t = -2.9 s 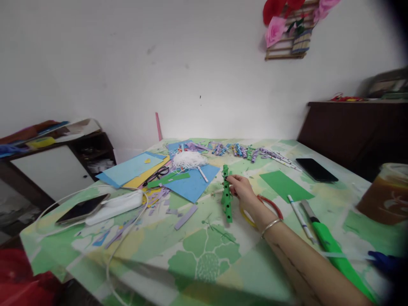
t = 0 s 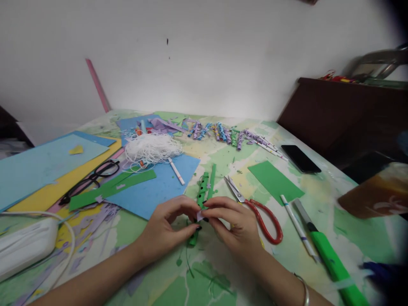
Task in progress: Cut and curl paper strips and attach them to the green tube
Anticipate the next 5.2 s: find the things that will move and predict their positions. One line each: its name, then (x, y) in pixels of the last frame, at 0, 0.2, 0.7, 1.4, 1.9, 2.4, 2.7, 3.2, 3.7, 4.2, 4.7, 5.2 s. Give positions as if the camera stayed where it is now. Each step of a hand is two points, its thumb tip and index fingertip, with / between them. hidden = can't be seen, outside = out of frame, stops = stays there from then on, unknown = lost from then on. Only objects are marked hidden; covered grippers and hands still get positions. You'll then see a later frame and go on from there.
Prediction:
left hand: (198, 222)/(201, 216) (199, 221)/(199, 213) (197, 224)/(197, 222) (200, 223)/(197, 223) (200, 220)/(199, 214) (201, 221)/(201, 221) (201, 222)/(201, 223) (199, 223)/(199, 226) (203, 226)/(201, 227) (200, 229)/(198, 234) (193, 223)/(192, 225) (200, 219)/(204, 225)
right hand: (211, 216)/(199, 216) (214, 218)/(200, 217) (205, 220)/(202, 221) (204, 221)/(204, 219) (205, 216)/(205, 209) (205, 218)/(202, 214) (204, 219)/(200, 217) (205, 219)/(200, 220) (206, 218)/(203, 224) (206, 222)/(205, 229) (205, 218)/(200, 223) (207, 224)/(195, 223)

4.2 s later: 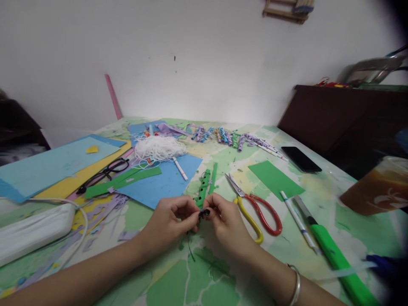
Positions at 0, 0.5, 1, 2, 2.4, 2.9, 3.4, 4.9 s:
small purple paper piece: (203, 211) (198, 207) (198, 202) (194, 188) (201, 199) (198, 196) (192, 200) (190, 192)
scissors with red and yellow handles: (246, 199) (246, 199) (246, 199) (246, 203) (250, 193) (224, 202) (216, 209) (219, 205)
left hand: (201, 215)/(199, 221) (195, 211)/(194, 213) (202, 205)/(205, 212) (208, 191)/(202, 197) (209, 201)/(198, 207) (201, 199)/(193, 195) (197, 206)/(197, 199) (195, 197)/(195, 195)
right hand: (208, 210)/(206, 216) (206, 206)/(202, 211) (208, 209)/(197, 208) (246, 211)/(249, 193) (250, 194)/(256, 176) (213, 216)/(214, 186) (207, 225)/(208, 196) (213, 221)/(213, 192)

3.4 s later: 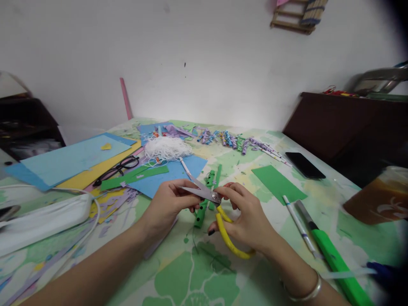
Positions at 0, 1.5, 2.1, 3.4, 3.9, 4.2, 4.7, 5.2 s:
small purple paper piece: (198, 196) (197, 189) (197, 185) (213, 210) (215, 209) (214, 206) (201, 187) (200, 187)
scissors with red and yellow handles: (221, 207) (224, 203) (226, 199) (231, 197) (235, 195) (236, 194) (222, 210) (220, 210)
left hand: (203, 202)/(203, 195) (202, 193)/(201, 192) (199, 189)/(198, 188) (212, 210)/(216, 208) (216, 211)/(214, 212) (217, 209)/(216, 211) (206, 192)/(204, 191) (206, 191)/(204, 192)
right hand: (211, 221)/(213, 194) (217, 217)/(217, 191) (218, 212)/(219, 189) (218, 206)/(217, 194) (218, 208)/(220, 193) (218, 204)/(222, 191) (210, 218)/(216, 201) (208, 219)/(215, 202)

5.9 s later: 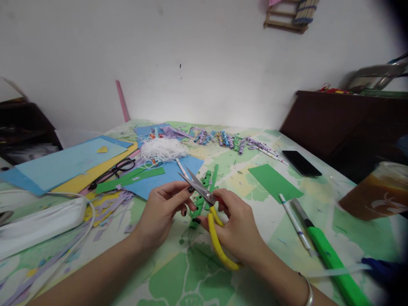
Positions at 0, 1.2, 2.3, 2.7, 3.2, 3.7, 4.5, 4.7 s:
left hand: (196, 191)/(195, 189) (191, 185)/(191, 184) (195, 188)/(195, 189) (193, 187)/(193, 187) (193, 189)/(189, 186) (192, 187)/(188, 184) (190, 184)/(180, 179) (191, 185)/(182, 180)

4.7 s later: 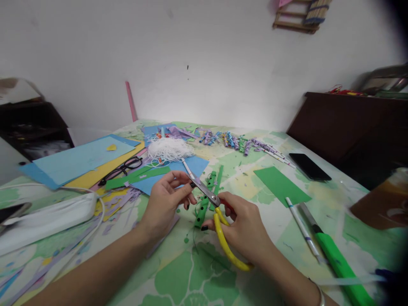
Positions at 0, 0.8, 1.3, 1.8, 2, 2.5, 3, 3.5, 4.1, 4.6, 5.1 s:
left hand: (197, 184)/(189, 180) (196, 189)/(191, 182) (194, 189)/(191, 180) (194, 189)/(191, 180) (195, 189)/(190, 181) (196, 184)/(195, 184) (195, 187)/(194, 187) (194, 185)/(192, 184) (194, 188)/(193, 187) stops
right hand: (211, 218)/(215, 207) (211, 217)/(213, 202) (211, 218)/(215, 203) (208, 220)/(213, 205) (205, 221)/(215, 214) (204, 224)/(218, 218) (206, 224)/(214, 217) (206, 223)/(213, 218) (204, 231)/(208, 219) (203, 231)/(208, 218) (201, 232)/(207, 214)

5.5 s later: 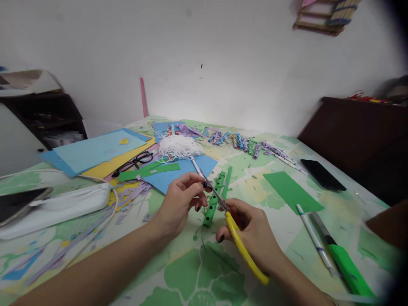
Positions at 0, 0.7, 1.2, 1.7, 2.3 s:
right hand: (212, 231)/(218, 218) (216, 232)/(218, 218) (217, 232)/(221, 219) (218, 231)/(221, 219) (219, 219)/(228, 208)

